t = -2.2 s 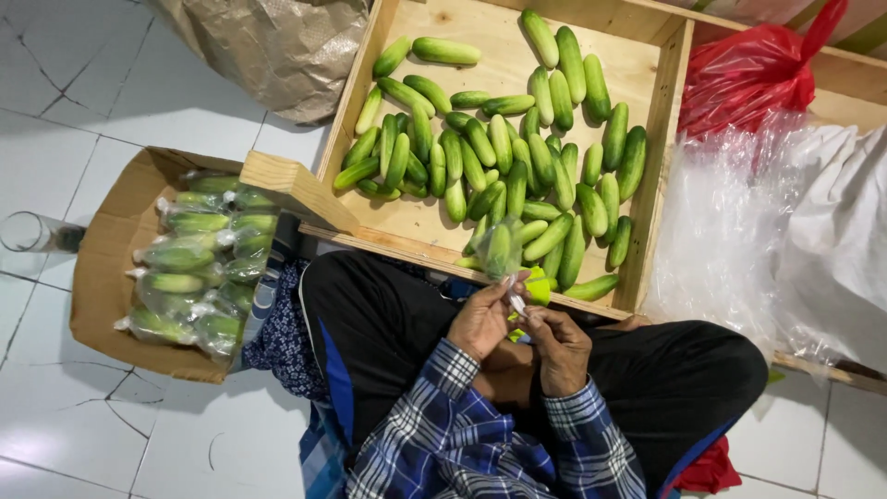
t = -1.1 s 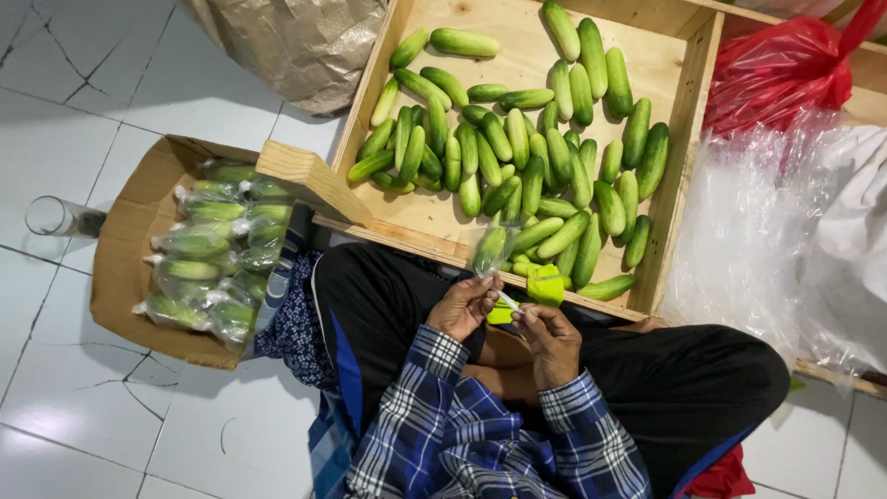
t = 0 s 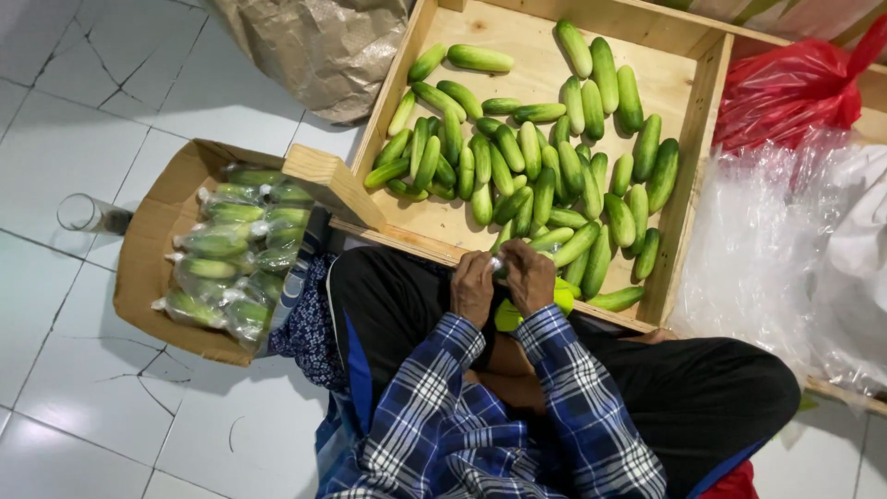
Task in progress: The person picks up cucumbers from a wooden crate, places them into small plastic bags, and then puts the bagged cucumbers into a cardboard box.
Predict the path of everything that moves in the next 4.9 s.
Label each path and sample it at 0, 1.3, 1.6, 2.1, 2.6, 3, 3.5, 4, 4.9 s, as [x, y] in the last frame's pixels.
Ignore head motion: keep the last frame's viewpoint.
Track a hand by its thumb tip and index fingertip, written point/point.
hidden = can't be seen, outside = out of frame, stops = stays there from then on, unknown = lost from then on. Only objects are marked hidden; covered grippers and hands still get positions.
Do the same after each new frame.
cucumber in a clear plastic bag: [534, 249] [524, 262] [523, 258] [525, 255] [525, 255] [525, 256] [524, 257] [520, 258] [422, 277]
left hand: [492, 260]/[492, 254] [493, 278]/[491, 268] [488, 276]/[490, 267] [489, 277]/[486, 271] [485, 276]/[481, 276] [487, 275]/[484, 273] [482, 276]/[484, 277] [475, 275]/[478, 276] [377, 285]/[384, 280]
right hand: [501, 255]/[501, 249] [488, 284]/[489, 272] [493, 280]/[495, 276] [487, 277]/[491, 273] [489, 279]/[493, 274] [492, 284]/[491, 277] [493, 269]/[491, 271] [498, 267]/[490, 257] [435, 292]/[433, 252]

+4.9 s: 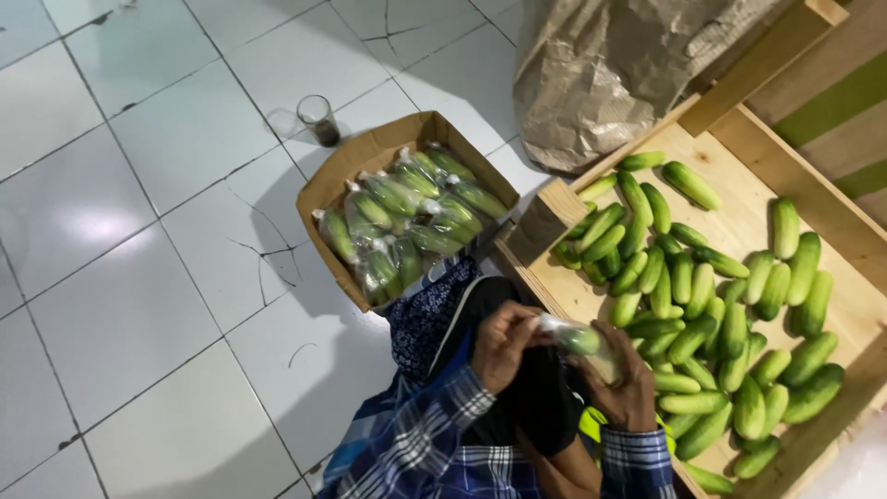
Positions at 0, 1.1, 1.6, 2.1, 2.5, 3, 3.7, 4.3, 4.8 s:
cucumber in a clear plastic bag: [582, 342] [452, 167] [431, 169] stops
green cucumber: [604, 243] [604, 243] [604, 243] [604, 243] [604, 243] [604, 243] [604, 243] [631, 378] [638, 391]
left hand: [535, 321]/[537, 320] [407, 152]/[408, 157] [398, 158]/[397, 155] [393, 161]/[389, 157] [447, 241]/[448, 240] [577, 303]/[580, 295] [597, 260]/[597, 240] [633, 390]/[631, 372] [634, 373]/[630, 364]
right hand: [576, 360]/[594, 325] [465, 207]/[469, 191] [456, 208]/[461, 185] [448, 221]/[434, 210] [471, 262]/[465, 248] [565, 320]/[567, 307] [596, 311]/[608, 303] [613, 389]/[635, 369] [613, 449]/[644, 419]

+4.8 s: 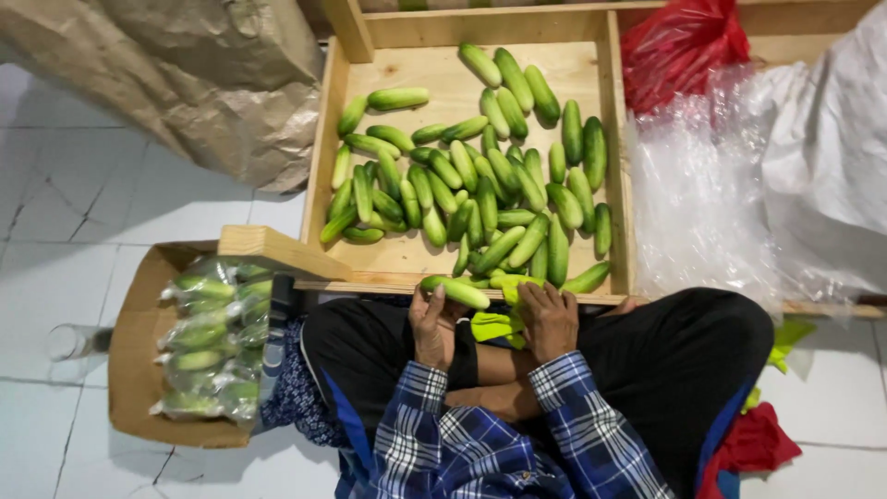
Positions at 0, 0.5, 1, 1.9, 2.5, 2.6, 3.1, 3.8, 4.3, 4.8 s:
green cucumber: [455, 292] [437, 300] [472, 311] [483, 308] [499, 303] [510, 338] stops
neon yellow-green cloth: [504, 310] [509, 307] [468, 350] [483, 340] [497, 340] [515, 298] [513, 303] [525, 278] stops
left hand: [442, 284]/[440, 277] [421, 285]/[432, 265] [457, 301]/[477, 288] [465, 300]/[477, 285] [489, 291]/[493, 287] [504, 306]/[505, 290] [496, 290]/[506, 276] [505, 294]/[520, 282] [515, 299]/[522, 281] [506, 298]/[518, 281]
right hand: [525, 325]/[519, 286] [542, 295]/[539, 280] [488, 377]/[486, 361] [482, 391]/[488, 363] [505, 385]/[502, 359] [539, 330]/[533, 308] [530, 352]/[534, 319] [545, 298]/[555, 282] stops

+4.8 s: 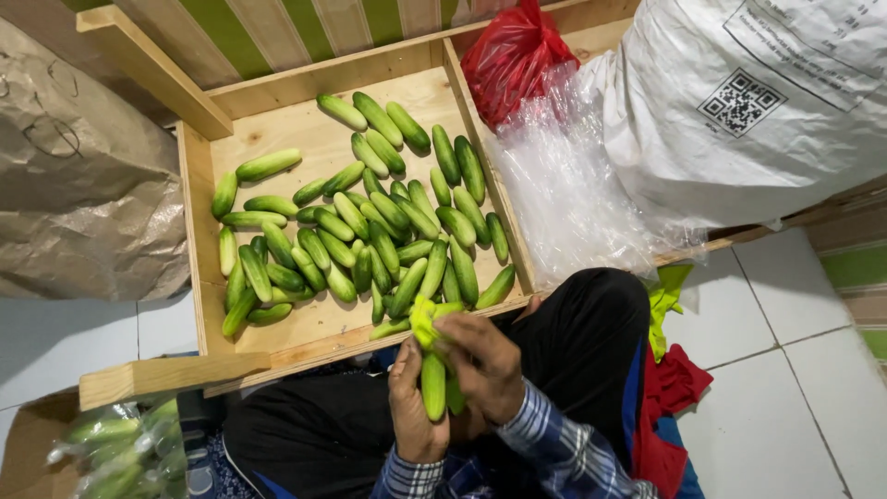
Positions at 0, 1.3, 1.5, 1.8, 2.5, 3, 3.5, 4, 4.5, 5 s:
green cucumber: [434, 380] [496, 265] [515, 249] [527, 240] [496, 229] [462, 254] [424, 317] [444, 323] [438, 310] [464, 289]
neon yellow-green cloth: [428, 323] hidden hidden hidden hidden [460, 356] stops
small clear plastic bag: hidden hidden [581, 188] [579, 187] [517, 210] [473, 212] [442, 247] [421, 286] [422, 309] [426, 312]
left hand: [416, 345]/[424, 322] [493, 232]/[497, 237] [513, 221]/[512, 228] [526, 211]/[526, 218] [495, 201]/[493, 197] [455, 223]/[452, 216] [410, 276]/[411, 272] [373, 310]/[382, 308] [396, 329]/[404, 319] [401, 336]/[405, 326]
right hand: [441, 344]/[440, 325] [566, 211]/[588, 173] [579, 215]/[601, 194] [587, 206]/[585, 205] [520, 204]/[507, 196] [471, 259]/[479, 234] [431, 330]/[424, 309] [444, 338]/[433, 325] [421, 319]/[435, 316] [440, 304]/[444, 295]

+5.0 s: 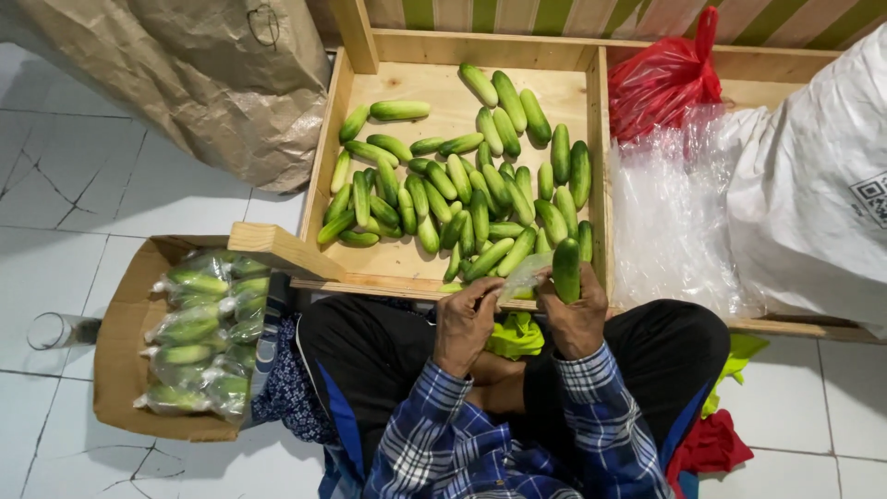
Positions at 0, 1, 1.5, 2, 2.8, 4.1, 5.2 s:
green cucumber: [567, 270] [555, 280] [510, 290] [507, 298] [495, 309] [499, 289] [494, 285]
small clear plastic bag: [525, 277] [491, 281] [492, 273] [460, 264] [496, 302] [505, 281] [496, 281]
left hand: [498, 289]/[504, 282] [479, 272]/[480, 268] [486, 268]/[490, 263] [499, 269]/[505, 265] [510, 275]/[515, 270] [488, 260]/[505, 256] [488, 263]/[492, 257]
right hand: [538, 276]/[546, 269] [553, 290]/[548, 260] [498, 303]/[506, 275] [498, 309]/[499, 281] [500, 329]/[514, 308] [543, 271]/[555, 233] [528, 269]/[531, 259]

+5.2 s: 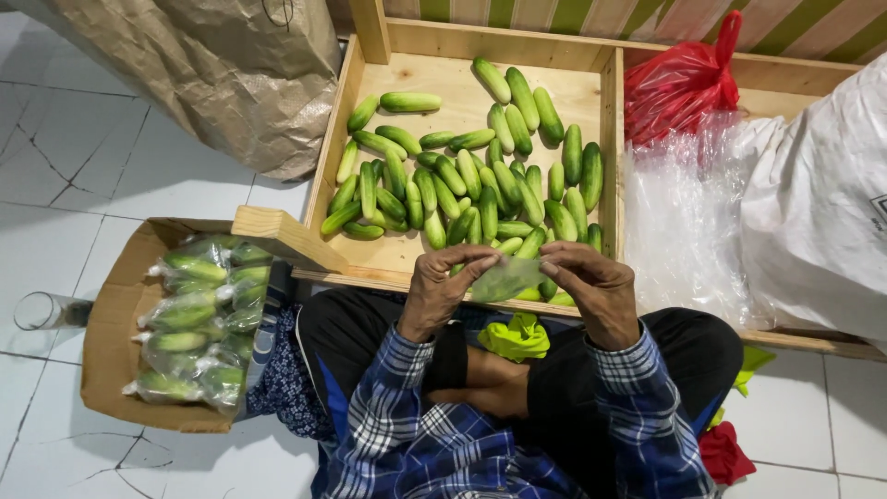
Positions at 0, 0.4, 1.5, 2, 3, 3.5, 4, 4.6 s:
green cucumber: [504, 281] [517, 270] [509, 288] [511, 286] [502, 291] [497, 294] [503, 318] [502, 328]
small clear plastic bag: [507, 277] [517, 267] [512, 284] [513, 284] [518, 285] [499, 289] [505, 307] [504, 320]
left hand: [500, 259]/[505, 252] [516, 257]/[509, 252] [519, 283]/[533, 264] [516, 272]/[520, 261] [519, 272]/[517, 265] [493, 261]/[524, 259] [514, 267]/[515, 296] [517, 273]/[511, 302]
right hand: [541, 267]/[545, 256] [539, 267]/[543, 254] [530, 273]/[537, 263] [531, 279]/[538, 268] [518, 291]/[531, 267] [513, 285]/[517, 273] [531, 273]/[533, 256] [519, 285]/[519, 268]

